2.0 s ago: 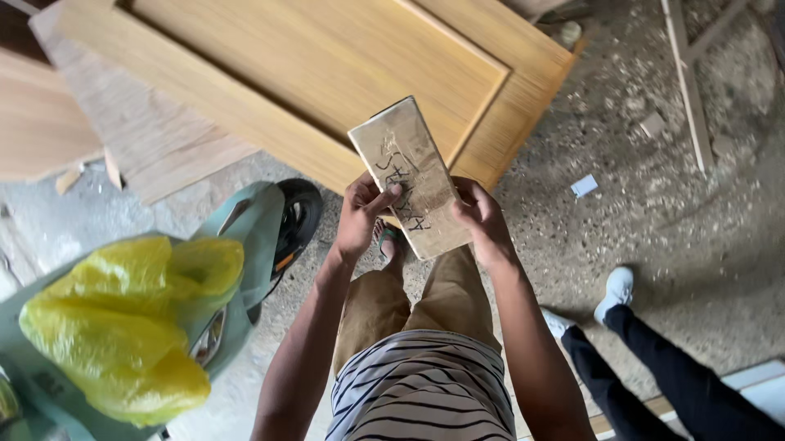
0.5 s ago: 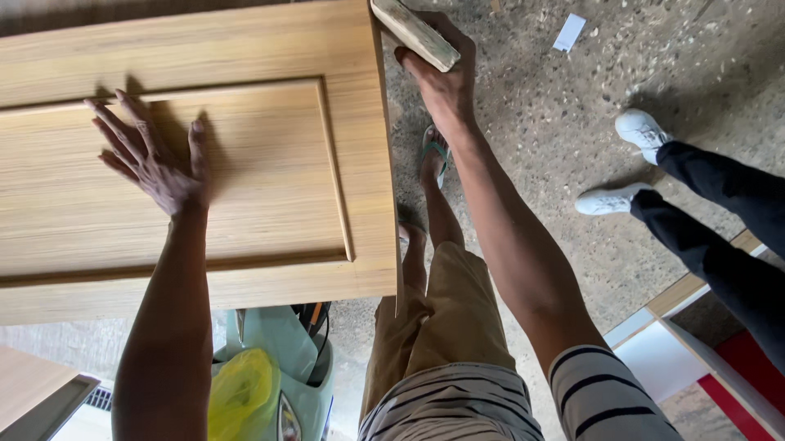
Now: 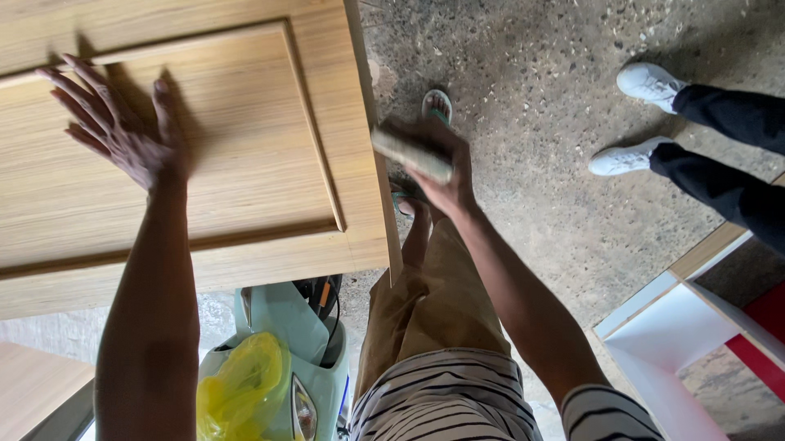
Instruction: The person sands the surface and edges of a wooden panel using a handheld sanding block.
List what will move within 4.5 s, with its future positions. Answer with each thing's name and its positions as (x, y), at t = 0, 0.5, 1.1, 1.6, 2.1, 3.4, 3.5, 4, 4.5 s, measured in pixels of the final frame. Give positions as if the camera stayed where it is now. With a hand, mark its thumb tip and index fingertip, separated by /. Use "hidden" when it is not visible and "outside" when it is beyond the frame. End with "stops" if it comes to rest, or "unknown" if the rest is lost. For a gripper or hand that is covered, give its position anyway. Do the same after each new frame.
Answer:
wooden sanding block: (412, 149) (416, 162) (421, 176) (436, 236) (434, 256) outside outside outside (376, 124)
left hand: (158, 79)/(69, 64) (158, 75)/(71, 65) (152, 69)/(68, 63) (152, 68)/(71, 59) (145, 65)/(71, 61) (163, 85)/(71, 71) (153, 81)/(74, 68) (141, 77)/(76, 62) (153, 76)/(72, 65)

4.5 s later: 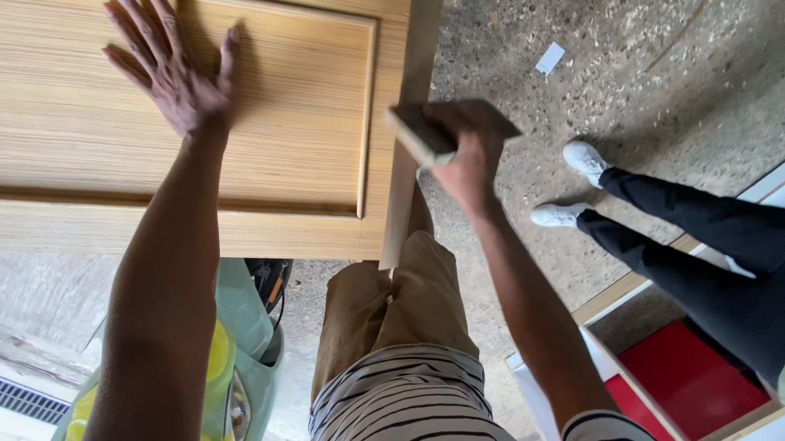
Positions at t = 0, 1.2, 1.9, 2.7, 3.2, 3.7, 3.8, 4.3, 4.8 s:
wooden sanding block: (444, 132) (468, 40) (470, 268) (448, 169) (471, 58) (441, 183) (435, 204) (440, 247) (443, 251)
left hand: (236, 30)/outside (241, 28)/outside (250, 28)/outside (236, 26)/outside (234, 26)/outside (238, 24)/outside (236, 22)/outside (216, 26)/outside (217, 27)/outside
right hand: (410, 122)/(424, 107) (437, 32)/(456, 10) (443, 278)/(462, 263) (430, 167)/(442, 144) (451, 60)/(468, 36) (422, 187)/(426, 169) (417, 209)/(425, 190) (425, 245)/(429, 230) (426, 257)/(438, 233)

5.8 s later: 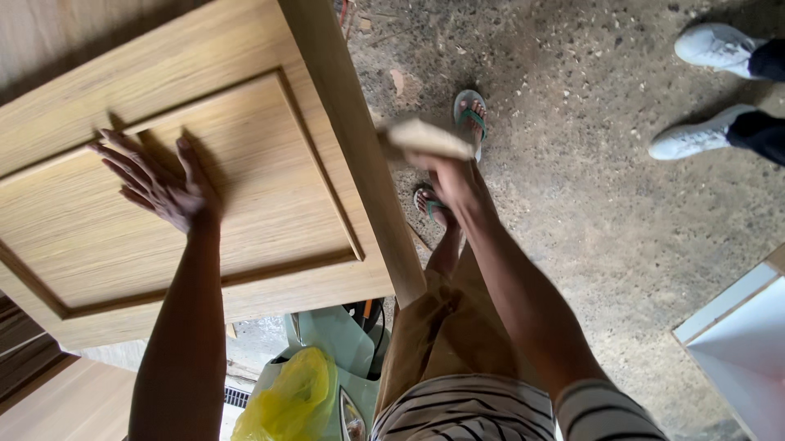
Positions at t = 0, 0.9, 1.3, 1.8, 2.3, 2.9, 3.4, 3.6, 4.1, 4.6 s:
wooden sanding block: (426, 141) (408, 77) (475, 288) (374, 9) outside (388, 67) (444, 244) (433, 195) (454, 262) (457, 269)
right hand: (416, 162)/(420, 146) (395, 101)/(410, 70) (460, 301)/(464, 276) (360, 50)/(364, 7) (345, 15)/outside (373, 83)/(370, 52) (448, 246)/(453, 245) (434, 202)/(446, 171) (433, 258)/(457, 258) (452, 263)/(464, 242)

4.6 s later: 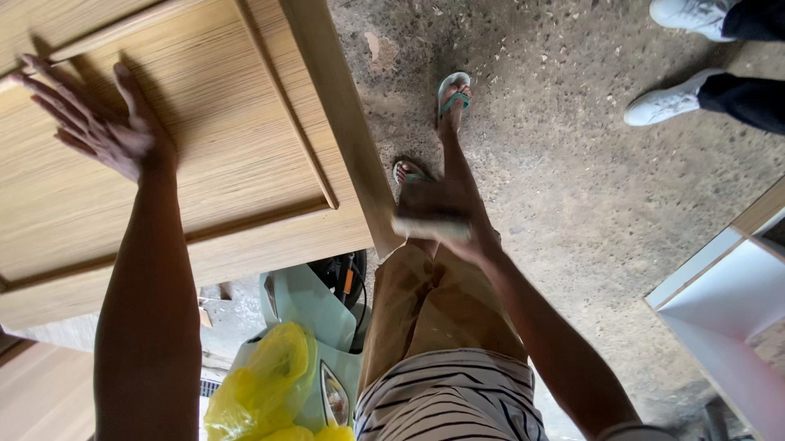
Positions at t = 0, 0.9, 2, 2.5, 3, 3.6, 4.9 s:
wooden sanding block: (430, 218) outside (430, 296) (357, 155) (333, 84) (315, 47) hidden
left hand: (116, 64)/(30, 73) (122, 71)/(32, 71) (120, 70)/(36, 72) (114, 59)/(17, 62) (119, 67)/(28, 65) stops
right hand: (425, 212)/(438, 190) outside (429, 307)/(414, 283) (311, 118)/(361, 44) (288, 40)/outside (273, 11)/outside unknown

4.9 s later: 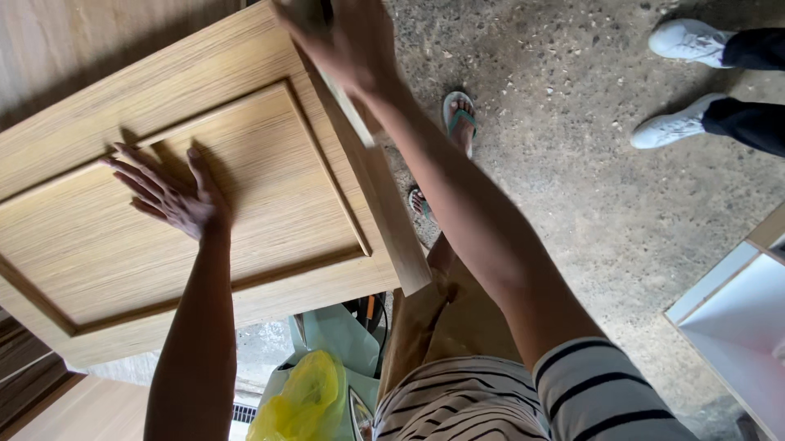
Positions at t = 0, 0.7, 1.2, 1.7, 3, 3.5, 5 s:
wooden sanding block: hidden (391, 231) (361, 156) (346, 106) hidden (341, 70) (421, 276)
left hand: (189, 147)/(118, 155) (184, 147)/(111, 154) (191, 151)/(119, 159) (194, 151)/(122, 165) (196, 155)/(124, 160) (198, 160)/(128, 165) (189, 154)/(117, 161)

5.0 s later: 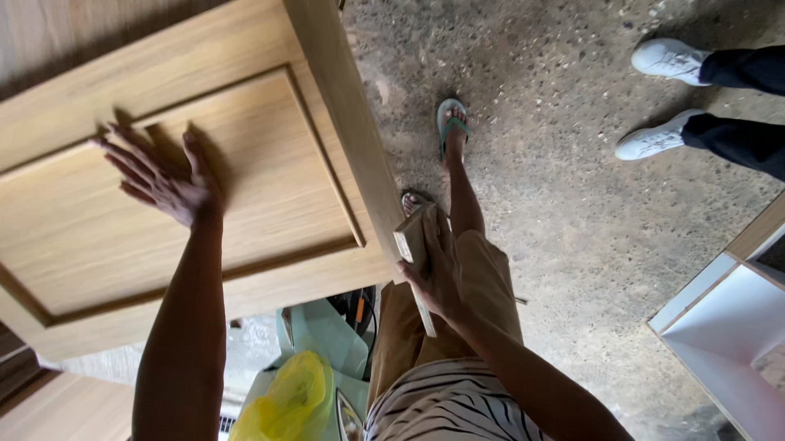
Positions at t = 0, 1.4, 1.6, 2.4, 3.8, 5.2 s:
wooden sanding block: (421, 263) (361, 123) (352, 101) (538, 272) (327, 57) outside
left hand: (186, 132)/(110, 136) (193, 139)/(120, 142) (193, 138)/(120, 142) (408, 238)/(359, 218) (418, 244)/(424, 252) (431, 252)/(422, 265)
right hand: (393, 247)/(422, 198) (312, 69)/(336, 37) (314, 31)/(340, 47) (577, 251)/(506, 247) (372, 70)/(307, 1) (368, 26)/outside

